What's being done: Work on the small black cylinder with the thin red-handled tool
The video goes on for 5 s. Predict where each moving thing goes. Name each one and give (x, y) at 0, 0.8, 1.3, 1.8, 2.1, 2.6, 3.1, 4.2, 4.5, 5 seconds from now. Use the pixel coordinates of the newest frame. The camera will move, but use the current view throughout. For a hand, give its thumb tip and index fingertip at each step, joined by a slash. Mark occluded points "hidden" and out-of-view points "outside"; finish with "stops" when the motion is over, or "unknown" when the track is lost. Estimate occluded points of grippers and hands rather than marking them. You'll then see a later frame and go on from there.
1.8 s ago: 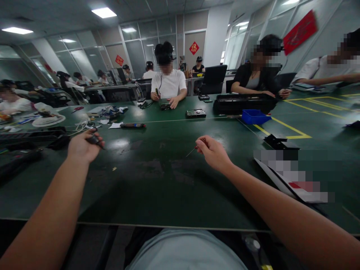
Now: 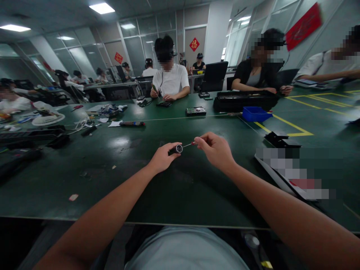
right hand: (196, 138)/(197, 143) (193, 144)/(192, 142) (196, 140)/(191, 145) (198, 140)/(194, 143) (198, 136)/(195, 139) (202, 133)/(199, 138) (202, 132)/(200, 137) (199, 136)/(194, 143) stops

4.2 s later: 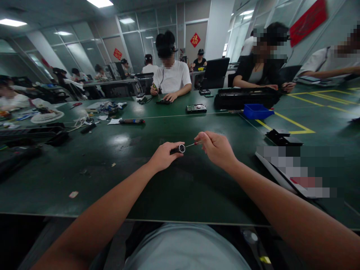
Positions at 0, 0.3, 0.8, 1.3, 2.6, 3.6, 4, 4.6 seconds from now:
small black cylinder with silver rim: (178, 149) (177, 149) (177, 149) (182, 149) (179, 148) (179, 147) (180, 148) (176, 142)
left hand: (182, 154)/(184, 143) (181, 153)/(183, 142) (181, 154)/(183, 143) (184, 154)/(189, 144) (183, 153)/(184, 143) (182, 152)/(185, 143) (183, 153)/(185, 144) (181, 146)/(180, 139)
right hand: (199, 133)/(195, 140) (199, 135)/(194, 141) (199, 136)/(196, 135) (204, 129)/(201, 136) (199, 135)/(196, 139) (208, 127)/(205, 134) (203, 132)/(200, 136) (203, 132)/(201, 137)

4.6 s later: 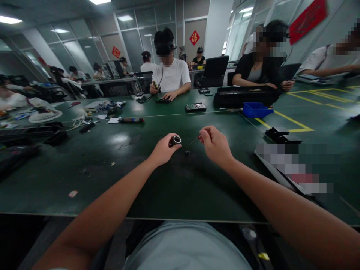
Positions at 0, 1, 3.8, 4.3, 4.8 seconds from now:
small black cylinder with silver rim: (175, 141) (188, 151) hidden hidden (38, 159)
thin red-handled screwdriver: (196, 140) (201, 133) (197, 139) stops
left hand: (180, 145)/(179, 138) (192, 155)/(190, 152) unknown
right hand: (202, 131)/(200, 135) (210, 126)/(206, 128) (203, 129)/(200, 133) stops

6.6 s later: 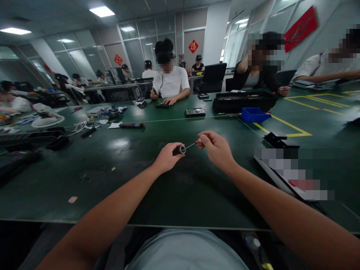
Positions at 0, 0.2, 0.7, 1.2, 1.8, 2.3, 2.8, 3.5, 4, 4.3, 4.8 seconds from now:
right hand: (201, 135)/(198, 137) (203, 134)/(200, 136) (203, 133)/(200, 136) (203, 133)/(202, 138) (195, 141)/(200, 145) (197, 139)/(195, 145) (197, 141)/(194, 145) (197, 140)/(194, 142) (200, 135)/(196, 139) (205, 130)/(204, 138) (201, 134)/(199, 139)

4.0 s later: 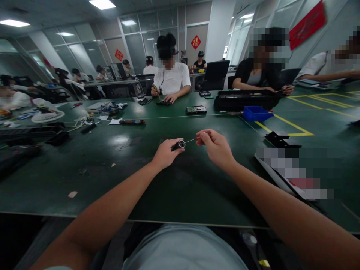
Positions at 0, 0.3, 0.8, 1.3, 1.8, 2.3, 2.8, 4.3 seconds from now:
small black cylinder with silver rim: (179, 145) (182, 147) (181, 147) (180, 147) (180, 147) (180, 148) (179, 148) (175, 155)
left hand: (183, 150)/(183, 139) (185, 152)/(189, 143) (185, 152)/(186, 143) (184, 152)/(185, 142) (184, 152)/(186, 143) (184, 153)/(185, 143) (183, 153)/(184, 144) (182, 162)/(181, 159)
right hand: (201, 132)/(197, 137) (206, 127)/(204, 135) (202, 132)/(200, 137) (200, 133)/(198, 138) (199, 135)/(197, 139) (203, 133)/(200, 136) (202, 133)/(201, 138) (200, 134)/(199, 139)

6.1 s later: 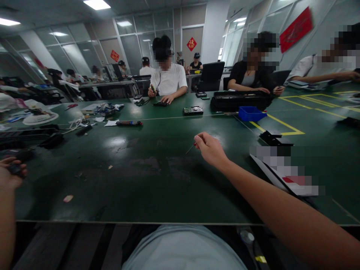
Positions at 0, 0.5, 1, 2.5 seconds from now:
small black cylinder with silver rim: hidden hidden (38, 153) (176, 150)

